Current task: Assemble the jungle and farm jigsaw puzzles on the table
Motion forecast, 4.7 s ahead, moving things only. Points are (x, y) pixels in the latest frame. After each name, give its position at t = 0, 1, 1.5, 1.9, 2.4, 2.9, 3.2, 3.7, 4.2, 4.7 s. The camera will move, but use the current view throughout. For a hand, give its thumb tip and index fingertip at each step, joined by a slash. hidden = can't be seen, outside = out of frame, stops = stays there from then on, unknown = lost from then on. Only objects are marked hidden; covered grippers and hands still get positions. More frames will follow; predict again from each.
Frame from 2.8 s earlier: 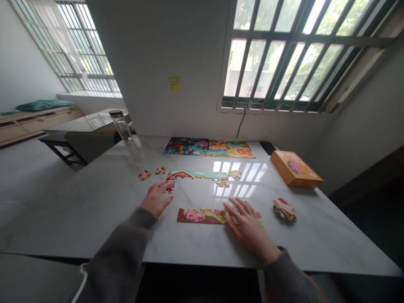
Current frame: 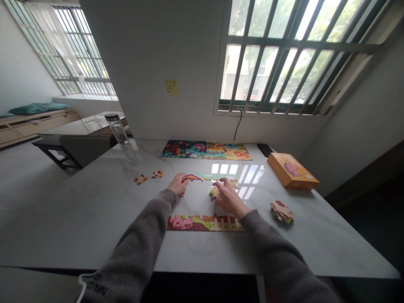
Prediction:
yellow-green puzzle piece: (215, 193) (213, 195) (209, 195) (207, 190) (208, 190) (206, 188) (205, 188) (204, 192) (177, 206) (174, 209)
left hand: (187, 179)/(190, 176) (188, 188)/(189, 179) (204, 194)/(205, 187) (205, 194)/(200, 194) (204, 197)/(206, 181) (204, 195)/(203, 180) (203, 195)/(202, 181) (171, 187)/(174, 184) (172, 193)/(174, 194) (174, 196)/(176, 196)
right hand: (218, 197)/(213, 185) (217, 199)/(211, 190) (210, 197)/(209, 189) (213, 188)/(213, 180) (214, 187)/(214, 185) (213, 193)/(211, 184) (211, 195)/(210, 187) (208, 199)/(209, 193) (179, 211)/(182, 204) (179, 214)/(180, 209)

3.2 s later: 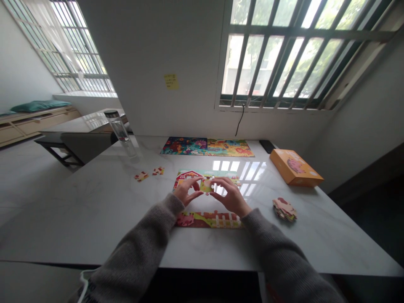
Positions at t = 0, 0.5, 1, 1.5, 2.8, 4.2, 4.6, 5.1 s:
yellow-green puzzle piece: (206, 185) (204, 190) (175, 204) stops
left hand: (203, 192)/(203, 178) (171, 184)/(174, 182) (172, 190)/(175, 191) (174, 193)/(176, 193) (168, 212)/(171, 208) (173, 184)/(174, 174) (170, 185)/(173, 177) (173, 186)/(173, 181)
right hand: (211, 192)/(210, 184) (208, 196)/(210, 190) (178, 208)/(182, 201) (180, 212)/(180, 206) (181, 218)/(175, 210) (189, 209)/(183, 198) (237, 185)/(236, 177) (236, 186)/(234, 179)

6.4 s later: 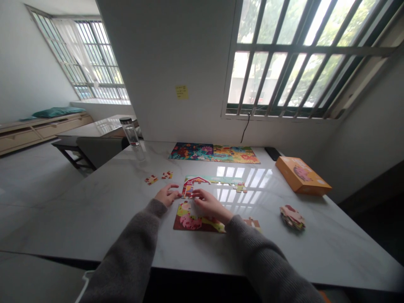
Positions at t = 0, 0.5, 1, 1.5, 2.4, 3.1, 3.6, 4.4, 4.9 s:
left hand: (180, 192)/(179, 188) (179, 192)/(177, 189) (180, 194)/(178, 192) (179, 194)/(180, 192) (182, 201)/(183, 199) (183, 201)/(186, 198) (183, 202)/(185, 201) (183, 206)/(189, 203) (181, 196)/(185, 188)
right hand: (197, 201)/(191, 193) (195, 201)/(190, 197) (193, 209)/(188, 206) (191, 215)/(186, 208) (189, 218)/(181, 207) (181, 233)/(183, 209) (182, 232)/(181, 211) (186, 230)/(182, 211) (192, 219)/(188, 203)

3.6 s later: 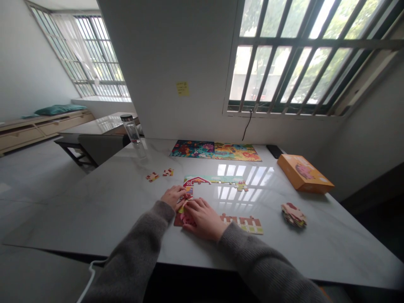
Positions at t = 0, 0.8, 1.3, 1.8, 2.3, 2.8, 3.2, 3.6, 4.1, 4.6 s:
brown and cream puzzle piece: (152, 176) (152, 176) (152, 176) (152, 176) (152, 176) (155, 176) (157, 176) (179, 174) (210, 193) (214, 193)
left hand: (184, 199)/(186, 199) (184, 203)/(190, 200) (182, 194)/(186, 186) (188, 182)/(188, 177) (188, 183)/(190, 180) (159, 178)/(155, 172) (160, 179)/(155, 173) (180, 175)/(174, 170) (212, 189)/(207, 184) (214, 193)/(213, 183)
right hand: (183, 228)/(182, 208) (187, 227)/(184, 208) (193, 216)/(189, 200) (247, 190)/(243, 182) (244, 194)/(241, 186) (243, 193)/(241, 184) (242, 193)/(241, 182) (241, 191)/(239, 180) (214, 195)/(213, 180) (218, 191)/(222, 194)

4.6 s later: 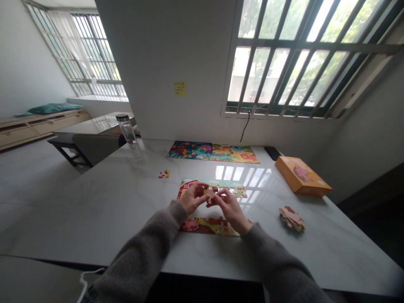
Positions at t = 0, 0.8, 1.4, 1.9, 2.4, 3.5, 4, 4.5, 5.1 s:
brown and cream puzzle piece: (210, 197) (209, 199) (208, 196) (213, 199) (242, 200) (245, 202) (247, 205) (248, 211) (247, 214)
left hand: (210, 196)/(209, 186) (208, 193)/(206, 192) (206, 191)/(205, 188) (209, 194)/(206, 192) (207, 196)/(209, 187) (240, 211)/(245, 202) (241, 207)/(248, 206) (243, 214)/(249, 214) (246, 221)/(248, 216)
right hand: (214, 195)/(218, 198) (212, 198)/(211, 193) (213, 204)/(211, 194) (218, 207)/(214, 195) (249, 206)/(244, 197) (252, 206)/(246, 204) (252, 204)/(246, 197) (254, 208)/(248, 202) (250, 212)/(246, 210)

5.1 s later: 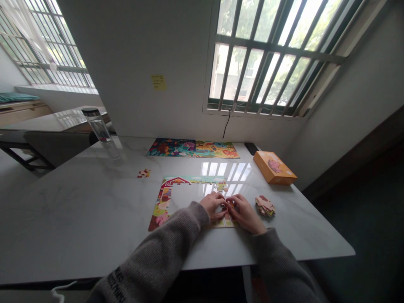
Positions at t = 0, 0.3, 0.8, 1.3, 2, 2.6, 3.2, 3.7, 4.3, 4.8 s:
brown and yellow puzzle piece: (144, 173) (144, 173) (144, 173) (146, 174) (148, 176) (152, 178) (193, 188) (199, 191) (202, 191) (205, 192)
left hand: (226, 213)/(227, 208) (226, 213)/(227, 209) (226, 212)/(228, 212) (152, 176)/(153, 169) (150, 177)/(149, 172) (155, 174)/(153, 170) (193, 183)/(192, 181) (197, 185)/(196, 182) (199, 196)/(202, 179) (199, 198)/(203, 183)
right hand: (229, 204)/(225, 202) (230, 212)/(227, 207) (232, 216)/(230, 215) (231, 217)/(229, 215) (231, 216)/(228, 212) (231, 215)/(228, 210) (215, 203)/(210, 196) (204, 189)/(205, 193) (204, 190)/(207, 195) (208, 188)/(211, 195)

